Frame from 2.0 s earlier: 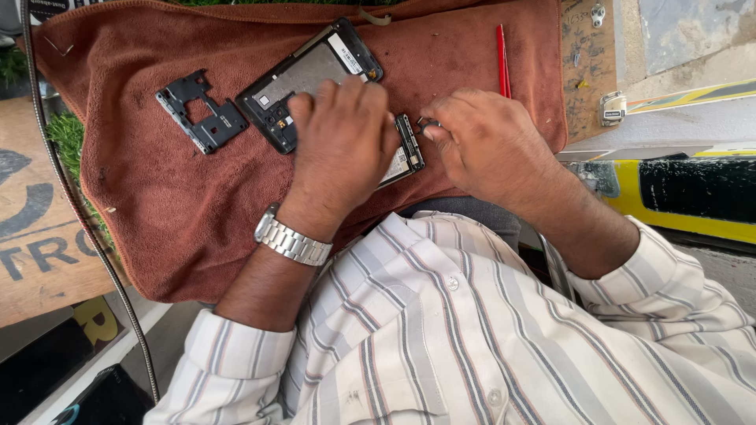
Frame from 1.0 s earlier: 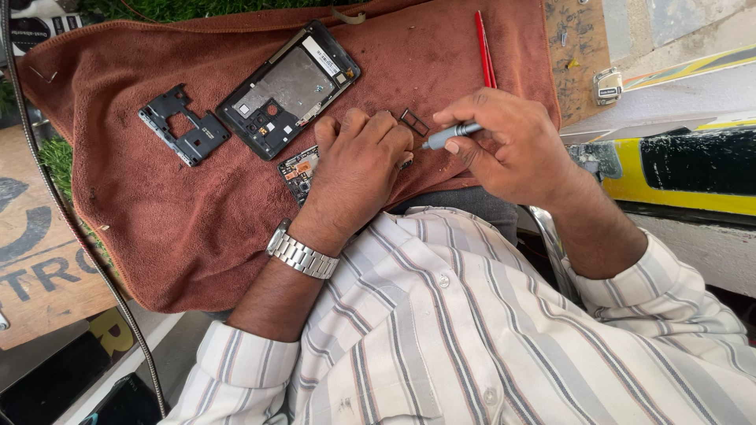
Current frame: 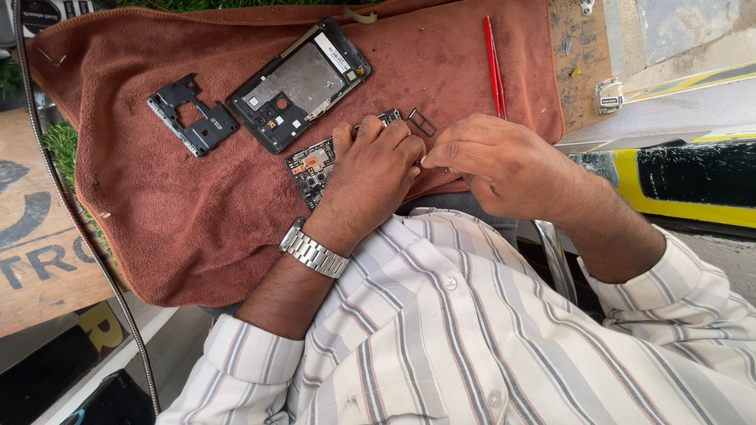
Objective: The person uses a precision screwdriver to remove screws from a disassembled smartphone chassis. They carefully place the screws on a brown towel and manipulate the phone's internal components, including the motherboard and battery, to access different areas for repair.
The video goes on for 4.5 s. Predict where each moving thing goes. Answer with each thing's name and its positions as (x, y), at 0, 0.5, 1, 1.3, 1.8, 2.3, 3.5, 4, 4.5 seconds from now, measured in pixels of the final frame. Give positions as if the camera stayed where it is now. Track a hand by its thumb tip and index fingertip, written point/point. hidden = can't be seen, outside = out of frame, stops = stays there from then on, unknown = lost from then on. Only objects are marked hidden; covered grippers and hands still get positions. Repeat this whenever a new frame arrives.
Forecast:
silver precision screwdriver: (428, 163) (430, 164) (432, 166) (439, 164) (437, 164) (444, 166) (434, 165) stops
left hand: (420, 173)/(420, 153) (420, 174)/(418, 155) (403, 156)/(401, 148) (310, 104)/(307, 102) (306, 94)/(292, 88) (312, 93)/(304, 89) (301, 115)/(312, 117) (300, 125)/(313, 123) (313, 135)/(315, 130)
right hand: (471, 166)/(431, 160) (443, 160)/(429, 127) (439, 172)/(422, 138) (442, 169)/(429, 135) (455, 183)/(427, 132) (448, 176)/(435, 132) (444, 179)/(425, 149) (459, 179)/(422, 147) (458, 178)/(420, 145)

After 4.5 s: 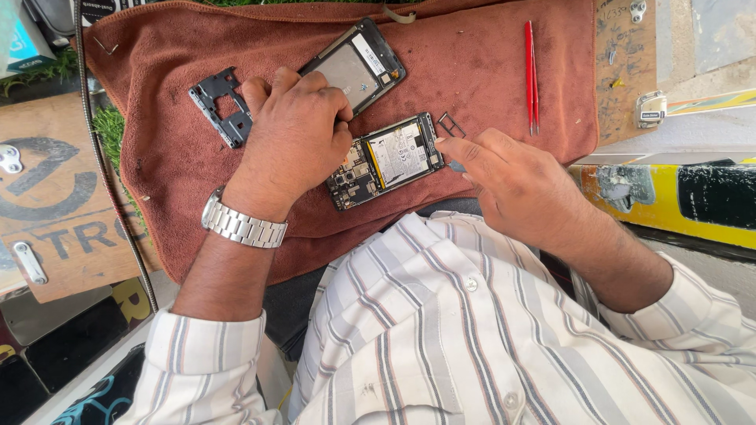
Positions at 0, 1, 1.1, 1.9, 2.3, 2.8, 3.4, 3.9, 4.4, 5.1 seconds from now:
silver precision screwdriver: (456, 166) (457, 161) (458, 162) (454, 160) (496, 130) (495, 137) (501, 132) (484, 117) (461, 115) (463, 102)
left hand: (339, 131)/(341, 126) (329, 123)/(336, 118) (328, 123)/(337, 118) (337, 122)/(328, 102) (301, 116)/(295, 103) (359, 89)/(353, 85) (371, 91)/(358, 86) (426, 137)/(425, 127) (428, 123)/(425, 118) (422, 126)/(421, 116)
right hand: (480, 180)/(445, 146) (465, 178)/(446, 129) (465, 177)/(447, 129) (458, 170)/(450, 147) (491, 128)/(511, 96) (492, 142)/(493, 115) (502, 132)/(507, 111) (488, 117)/(498, 94) (470, 121)/(467, 101) (469, 109)/(467, 89)

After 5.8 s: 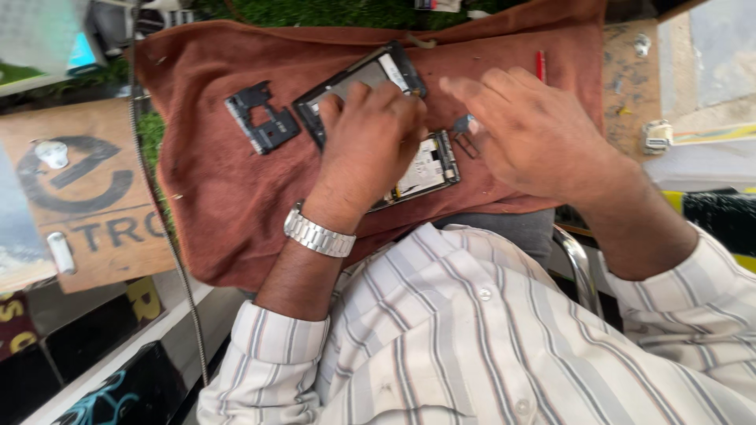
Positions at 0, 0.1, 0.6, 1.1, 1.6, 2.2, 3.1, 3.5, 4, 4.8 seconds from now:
silver precision screwdriver: (462, 123) (455, 133) (450, 133) (477, 116) (465, 123) (460, 115) (471, 120) (539, 81) (535, 109) (535, 109)
smartphone chassis with battery: (408, 171) (408, 171) (408, 171) (408, 171) (404, 172) (404, 172) (404, 167) (406, 168) (393, 176) (426, 185)
black plastic motherboard cover: (262, 118) (262, 118) (274, 118) (357, 179) (378, 184) (380, 183) (377, 175) (378, 178) (378, 180) (416, 183)
left hand: (418, 137)/(418, 113) (370, 114)/(366, 93) (290, 155)/(261, 75) (361, 203)/(351, 122) (383, 216)/(380, 151) (380, 218)/(378, 166) (376, 209)/(363, 144) (376, 213)/(358, 150) (374, 212)/(361, 159) (410, 189)/(414, 174)
right hand: (468, 131)/(454, 92) (462, 126)/(455, 96) (466, 121)/(451, 88) (477, 131)/(466, 98) (468, 125)/(463, 98) (464, 120)/(455, 95) (465, 124)/(453, 88) (539, 85)/(544, 71) (402, 166)/(398, 127) (424, 193)/(432, 180)

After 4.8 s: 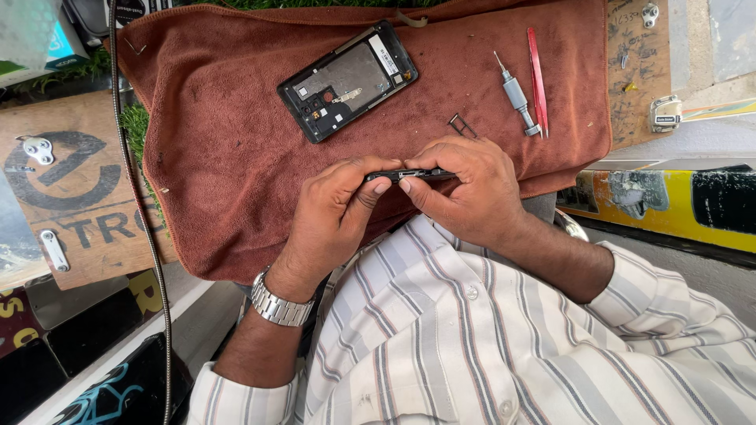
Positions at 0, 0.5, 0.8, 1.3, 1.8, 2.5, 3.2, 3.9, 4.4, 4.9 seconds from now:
smartphone chassis with battery: (409, 176) (414, 176) (419, 178) (419, 182) (426, 166) (445, 176) (421, 179) (401, 177) stops
black plastic motherboard cover: (396, 176) (406, 177) (410, 183) (413, 186) (426, 168) (444, 178) (444, 194) (449, 191) (451, 194) (449, 188)
left hand: (389, 182)/(394, 166) (391, 187)/(403, 163) (397, 192)/(410, 170) (402, 194)/(414, 171) (406, 182)/(404, 160) (434, 191)/(433, 169) (412, 213)/(439, 169) (450, 201)/(448, 173) (448, 207)/(445, 185) (447, 198)/(446, 174)
right hand: (405, 185)/(413, 172) (422, 186)/(426, 164) (423, 193)/(423, 171) (422, 190)/(432, 175) (463, 171)/(452, 146) (459, 176)/(442, 166) (447, 206)/(458, 179) (467, 192)/(457, 176) (462, 200)/(459, 179) (460, 190)/(457, 174)

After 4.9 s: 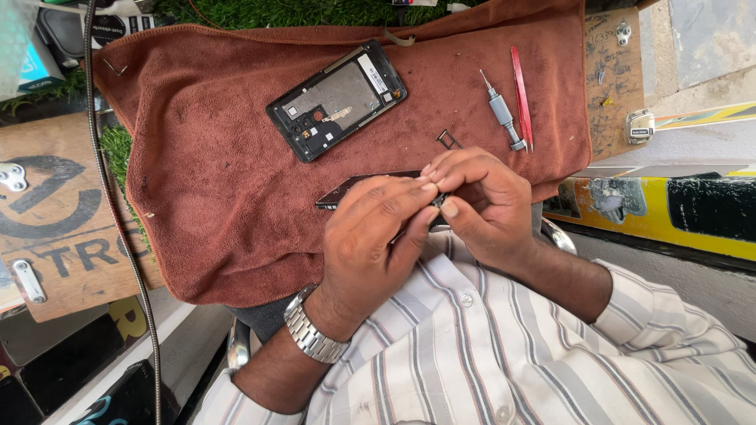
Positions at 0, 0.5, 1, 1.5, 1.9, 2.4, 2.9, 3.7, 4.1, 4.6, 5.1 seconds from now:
silver precision screwdriver: (501, 111) (501, 111) (501, 111) (501, 111) (501, 111) (501, 111) (491, 119) (535, 108) (481, 119) (466, 129) (466, 138)
smartphone chassis with battery: (392, 191) (421, 172) (393, 170) (389, 176) (381, 176) (379, 172) (378, 174) (378, 174) (378, 174) (382, 173) (376, 171)
black plastic motherboard cover: (437, 202) (423, 174) (409, 149) (400, 150) (389, 146) (398, 150) (404, 150) (404, 150) (404, 150) (413, 152) (410, 143)
left hand: (435, 212)/(433, 190) (404, 185)/(400, 161) (375, 171)/(373, 157) (371, 164)/(371, 162) (355, 158)/(367, 159) (373, 158)/(362, 144) (344, 142)/(337, 137) (327, 105)/(322, 99) (397, 149)/(393, 142) (409, 162)/(401, 154) (417, 167)/(408, 160)
right hand: (448, 203)/(445, 188) (466, 169)/(454, 154) (447, 171)/(437, 130) (419, 177)/(420, 156) (423, 179)/(408, 157) (462, 143)/(468, 108) (509, 137)/(520, 134) (539, 110)/(542, 99) (470, 136)/(508, 95) (455, 146)/(481, 109) (456, 162)/(473, 132)

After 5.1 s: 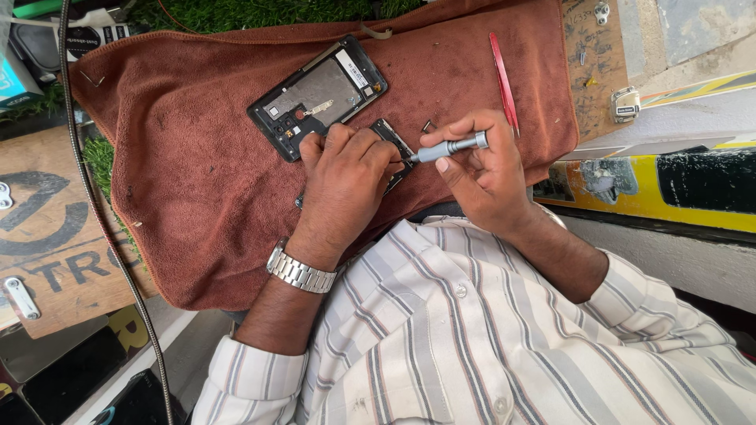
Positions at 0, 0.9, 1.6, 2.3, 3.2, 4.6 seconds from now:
silver precision screwdriver: (443, 150) (436, 163) (444, 161) (455, 155) (428, 166) (416, 175)
left hand: (403, 168)/(393, 161) (412, 182)/(405, 166) (406, 172)/(404, 164) (406, 174)/(404, 167) (412, 187)/(410, 166) (353, 94)/(345, 93)
right hand: (443, 161)/(457, 129) (431, 172)/(444, 154) (441, 167)/(457, 147) (455, 161)/(474, 136) (432, 172)/(438, 157) (427, 166)/(419, 143)

